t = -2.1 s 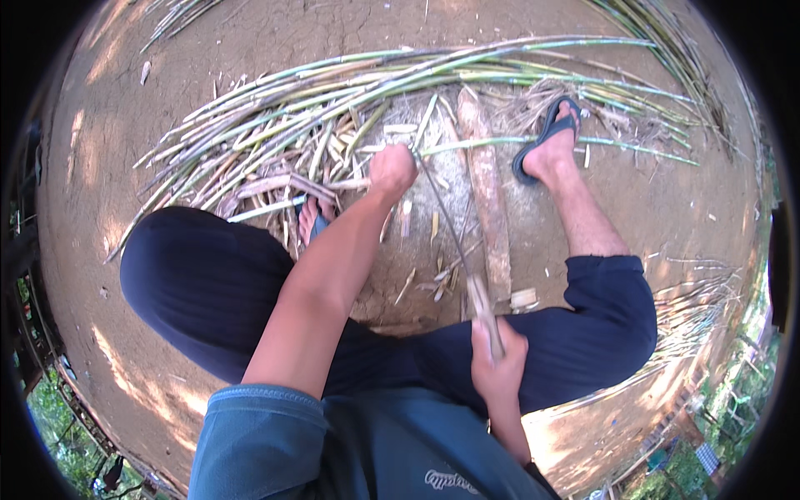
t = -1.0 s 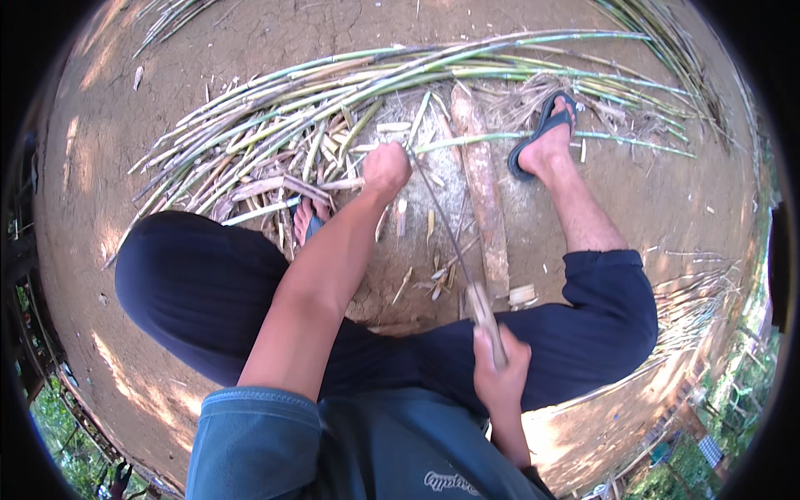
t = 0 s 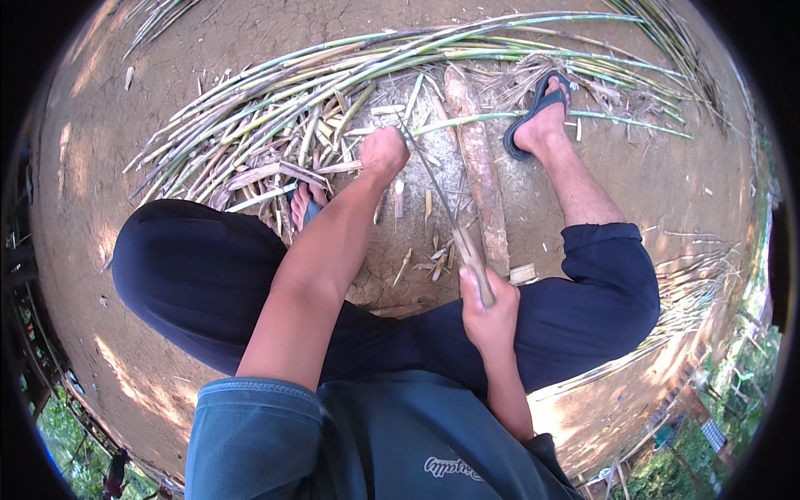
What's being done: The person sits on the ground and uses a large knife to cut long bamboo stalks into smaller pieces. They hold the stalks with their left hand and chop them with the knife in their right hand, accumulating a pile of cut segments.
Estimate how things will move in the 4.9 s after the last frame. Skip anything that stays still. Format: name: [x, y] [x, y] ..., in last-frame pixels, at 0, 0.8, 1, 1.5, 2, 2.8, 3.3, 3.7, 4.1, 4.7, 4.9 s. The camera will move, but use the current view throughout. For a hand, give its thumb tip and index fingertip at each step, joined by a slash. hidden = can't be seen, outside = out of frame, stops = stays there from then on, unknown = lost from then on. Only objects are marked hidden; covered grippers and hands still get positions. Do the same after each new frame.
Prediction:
hand saw with wooden handle: [450, 219] [463, 268] [448, 210] [460, 240] [488, 256] [662, 393] [631, 482] [689, 368] [684, 348] [674, 335] [677, 336]
green bamboo stalk: [538, 114] [536, 136] [540, 118] [540, 125] [563, 121] [734, 278] [723, 394] hidden hidden hidden hidden
dry brown bamboo stalk: hidden hidden hidden hidden hidden hidden hidden [439, 46] [428, 48] [436, 42] [442, 30]
left hand: [394, 156]/[391, 155] [392, 164]/[390, 162] [396, 151]/[394, 150] [394, 158]/[391, 154] [373, 127]/[356, 112] [631, 240]/[617, 235] [676, 365]/[686, 325] [320, 114]/[306, 99] [299, 130]/[286, 114] [305, 107]/[297, 103] [319, 78]/[312, 75]
right hand: [466, 280]/[468, 280] [468, 274]/[469, 277] [463, 264]/[465, 269] [471, 270]/[471, 275] [508, 355]/[509, 375] [578, 464]/[568, 447] [570, 498]/[550, 492] [608, 441]/[585, 435] [613, 429]/[591, 426] [611, 421]/[588, 419] [612, 419]/[588, 416]

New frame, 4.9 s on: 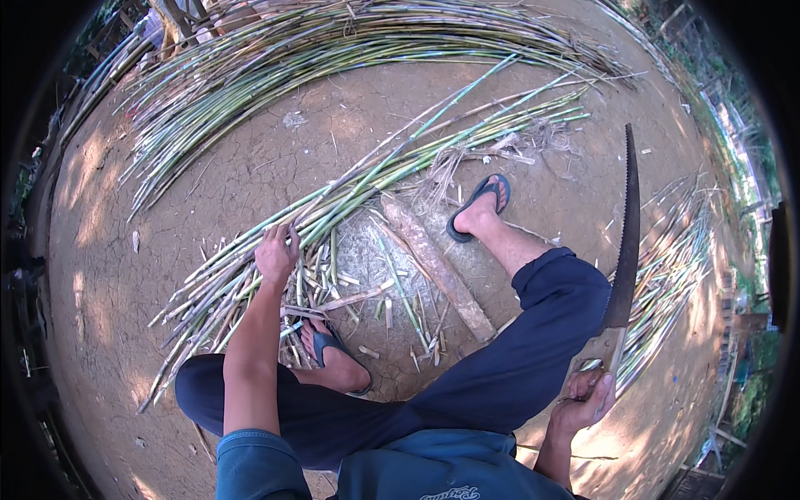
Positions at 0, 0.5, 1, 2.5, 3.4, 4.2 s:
hand saw with wooden handle: [624, 278] [620, 282] [641, 263] [521, 244] [542, 256] [561, 276]
dry brown bamboo stalk: [362, 164] [337, 122] [415, 183] [440, 121] [402, 150] [402, 150]
long green bamboo stalk: [402, 146] [402, 146] [402, 146] [402, 146] [402, 146] [373, 112]
left hand: [292, 232]/[286, 231] [190, 226]/[183, 232] [403, 187]/[388, 195] [321, 189]/[316, 188] [316, 246]/[311, 237] [227, 232]/[223, 232]
right hand: [610, 375]/[589, 386] [608, 367]/[590, 378] [612, 373]/[590, 385] [534, 329]/[530, 347] [545, 329]/[539, 348] [557, 359]/[548, 375]

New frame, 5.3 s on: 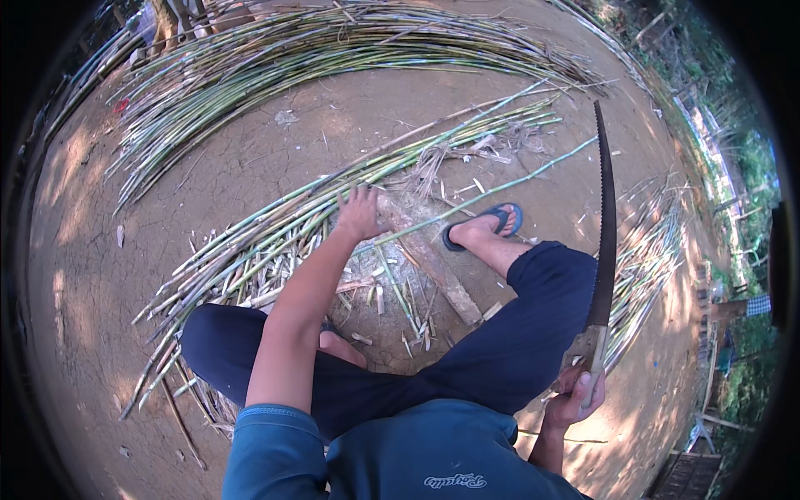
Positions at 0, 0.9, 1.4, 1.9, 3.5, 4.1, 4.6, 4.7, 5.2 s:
hand saw with wooden handle: [604, 275] [500, 253] [476, 276] [407, 308] [411, 307] [390, 283] [396, 292] [418, 320] [407, 306]
long green bamboo stalk: [475, 200] [446, 187] [449, 177] [440, 204] stops
left hand: [390, 228]/[372, 187] [379, 234]/[358, 205] [325, 243]/[317, 223] [338, 269]/[331, 272] [343, 262]/[339, 267] stops
right hand: [588, 374]/[574, 379] [526, 333]/[519, 346] [511, 346]/[509, 361] [440, 341]/[450, 355] [438, 339]/[449, 351] [417, 317]/[423, 327] [422, 328]/[428, 336] [439, 345]/[443, 352] [430, 338]/[436, 345]

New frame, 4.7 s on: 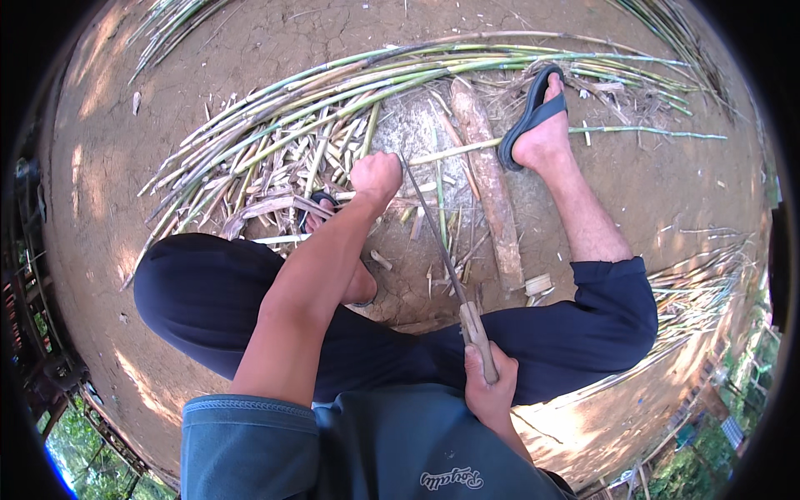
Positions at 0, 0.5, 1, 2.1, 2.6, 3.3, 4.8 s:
hand saw with wooden handle: [456, 281] [450, 255] [439, 215] [444, 223] [446, 223] [440, 213] [559, 275]
long green bamboo stalk: [544, 134] [545, 127] [542, 125] [545, 127] [548, 124] [550, 134] [595, 125]
left hand: [388, 155]/[388, 159] [390, 157]/[390, 162] [393, 159]/[393, 165] [394, 158]/[393, 161] [394, 156]/[391, 159] [395, 157]/[392, 160] [318, 127]/[305, 117]
right hand: [466, 328]/[467, 335] [461, 312]/[464, 320] [457, 276]/[459, 285] [459, 286]/[463, 294] [457, 278]/[461, 286] [451, 267]/[456, 274] [553, 368]/[538, 373]

